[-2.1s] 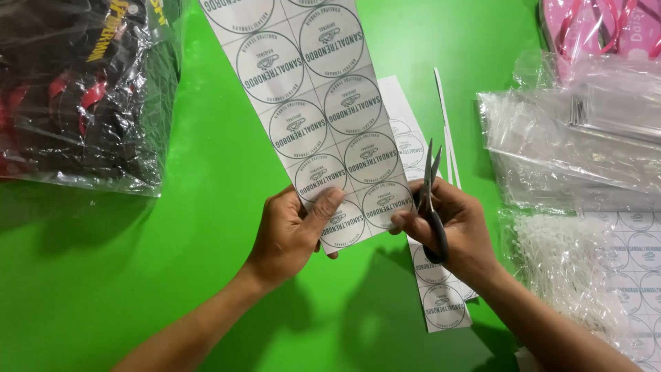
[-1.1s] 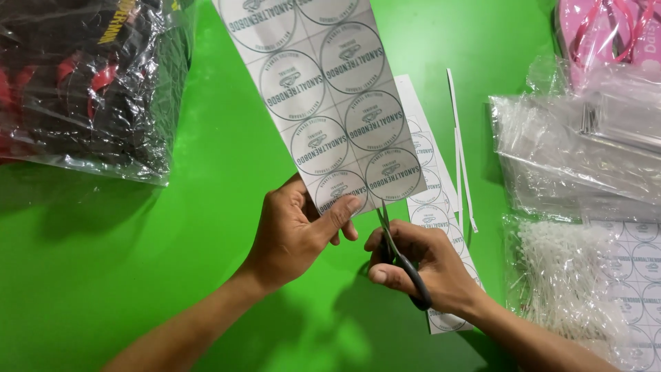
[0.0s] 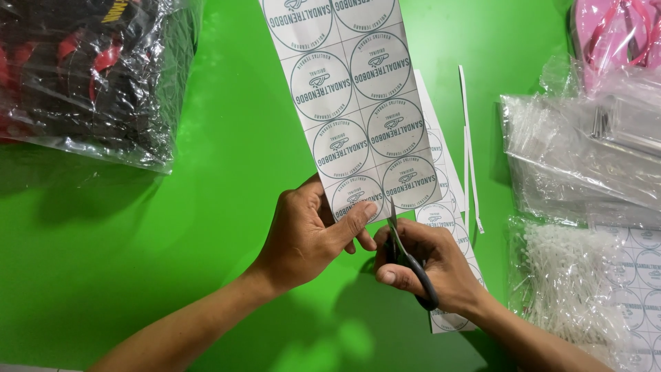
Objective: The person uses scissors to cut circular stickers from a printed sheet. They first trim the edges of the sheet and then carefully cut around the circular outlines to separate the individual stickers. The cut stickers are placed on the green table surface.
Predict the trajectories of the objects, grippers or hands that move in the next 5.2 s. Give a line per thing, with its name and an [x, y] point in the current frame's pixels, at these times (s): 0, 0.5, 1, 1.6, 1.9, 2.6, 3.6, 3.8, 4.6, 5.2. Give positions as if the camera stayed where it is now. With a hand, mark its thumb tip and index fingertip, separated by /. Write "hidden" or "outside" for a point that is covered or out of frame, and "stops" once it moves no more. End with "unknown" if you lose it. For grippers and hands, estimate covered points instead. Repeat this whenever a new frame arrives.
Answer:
right hand: [379, 273]/[379, 257] [379, 275]/[378, 257] [379, 273]/[381, 258] [379, 269]/[382, 260] [380, 268]/[383, 257] [377, 267]/[386, 261] [376, 265]/[387, 266] [375, 265]/[387, 266] [377, 265]/[386, 263] [379, 264]/[391, 268]

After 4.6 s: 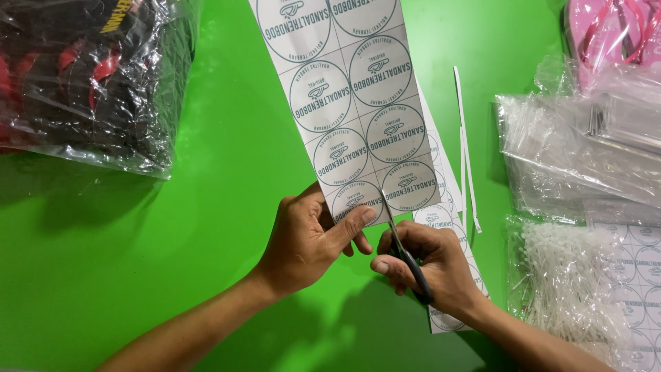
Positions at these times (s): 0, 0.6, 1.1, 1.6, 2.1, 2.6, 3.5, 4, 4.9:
two-column printed sticker sheet: [354, 103] [355, 105] [357, 107] [362, 112] [362, 112] [369, 117] [371, 121] [373, 123] [354, 132]
left hand: [373, 214]/[367, 211] [374, 214]/[365, 215] [374, 215]/[366, 214] [376, 218]/[364, 221] [376, 220]/[362, 222] [379, 223]/[371, 220] [380, 225]/[374, 222] [382, 228]/[375, 220] [344, 192]/[321, 213]
right hand: [373, 265]/[383, 263] [375, 264]/[387, 269] [374, 263]/[385, 264] [375, 263]/[394, 269] [376, 259]/[392, 269] [378, 262]/[392, 265] [378, 262]/[405, 268] [378, 261]/[408, 270] [369, 273]/[380, 274]

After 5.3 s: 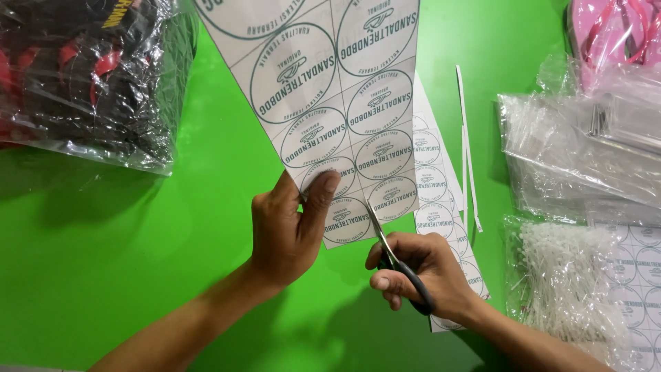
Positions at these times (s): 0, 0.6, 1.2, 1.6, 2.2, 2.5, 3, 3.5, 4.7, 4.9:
two-column printed sticker sheet: [348, 126] [369, 133] [364, 134] [369, 137] [366, 134] [365, 133] [367, 134] [375, 142] [378, 146] [380, 150]
black-handled scissors: [393, 258] [393, 255] [403, 255] [404, 256] [403, 254] stops
left hand: [332, 184]/[326, 162] [339, 192]/[331, 182] [354, 199]/[353, 199] [354, 200]/[350, 201] [353, 199]/[349, 204] [353, 199]/[354, 200] [356, 200]/[352, 209] [362, 204]/[363, 204] [366, 208]/[366, 210] [368, 211]/[371, 207]
right hand: [372, 281]/[370, 270] [373, 277]/[368, 263] [375, 271]/[390, 270] [375, 271]/[391, 272] [373, 269]/[399, 276] [373, 268]/[398, 277] [373, 268]/[406, 275] [375, 267]/[390, 270] stops

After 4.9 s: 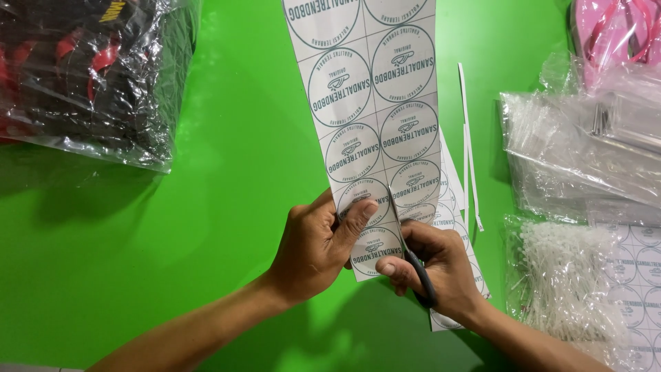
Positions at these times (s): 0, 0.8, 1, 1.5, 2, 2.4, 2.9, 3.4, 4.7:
two-column printed sticker sheet: [382, 149] [382, 149] [381, 148] [390, 156] [390, 156] [391, 157] [396, 165] [396, 165] [379, 161]
left hand: [369, 210]/[372, 206] [369, 209]/[370, 203] [369, 209]/[371, 205] [375, 214]/[373, 218] [375, 215]/[375, 215] [376, 215]/[372, 221] [381, 221]/[372, 230] [380, 221]/[372, 228] [357, 193]/[335, 216]
right hand: [377, 264]/[392, 265] [376, 262]/[399, 271] [376, 263]/[395, 269] [378, 262]/[403, 268] [378, 260]/[403, 270] [378, 260]/[402, 268] [383, 258]/[407, 263] [382, 258]/[410, 266] [376, 264]/[404, 267]

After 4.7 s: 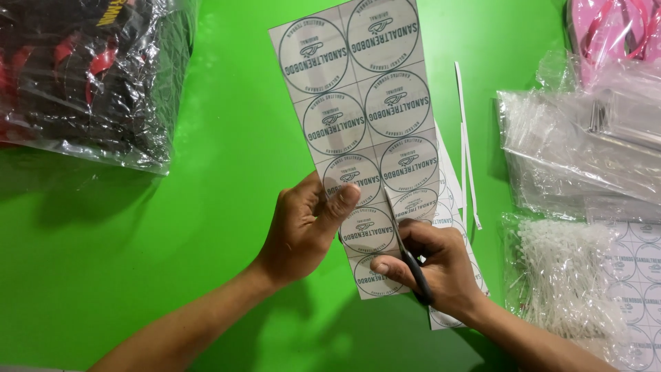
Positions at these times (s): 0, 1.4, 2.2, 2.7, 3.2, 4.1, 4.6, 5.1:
two-column printed sticker sheet: [376, 160] [376, 170] [380, 177] [383, 182] [383, 183] [388, 192] [387, 192] [371, 197]
left hand: [354, 193]/[332, 215] [357, 198]/[353, 206] [359, 201]/[358, 206] [362, 205]/[366, 197] [361, 204]/[367, 196] [370, 212]/[371, 209] [370, 213]/[374, 203] [363, 195]/[313, 233]
right hand: [374, 263]/[402, 266] [374, 263]/[413, 267] [374, 263]/[405, 268] [375, 260]/[409, 266] [373, 260]/[412, 266] [379, 261]/[418, 266] [378, 257]/[414, 267] [370, 267]/[402, 272]

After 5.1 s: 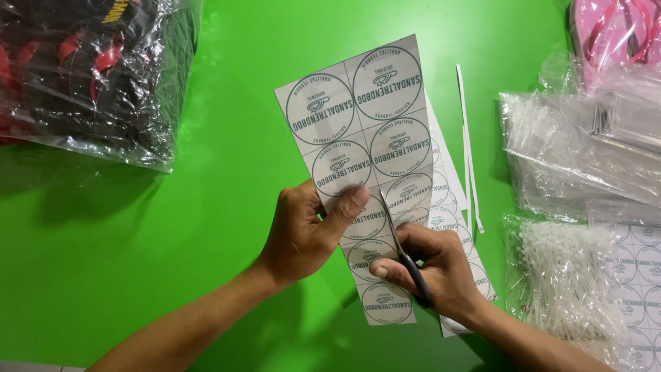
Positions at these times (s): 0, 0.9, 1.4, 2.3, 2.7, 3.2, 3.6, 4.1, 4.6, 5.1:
two-column printed sticker sheet: [374, 196] [381, 210] [382, 209] [389, 222] [389, 222] [380, 220] [381, 228] stops
left hand: [366, 194]/[316, 232] [370, 207]/[375, 200] [369, 206]/[375, 205] [378, 214]/[370, 224] [377, 214]/[371, 222] [364, 200]/[332, 231] [363, 201]/[367, 204] stops
right hand: [373, 266]/[404, 271] [377, 268]/[399, 270] [375, 266]/[406, 271] [380, 266]/[416, 265] [379, 264]/[422, 266] [375, 266]/[403, 272] [376, 267]/[381, 264] [377, 268]/[388, 265] stops

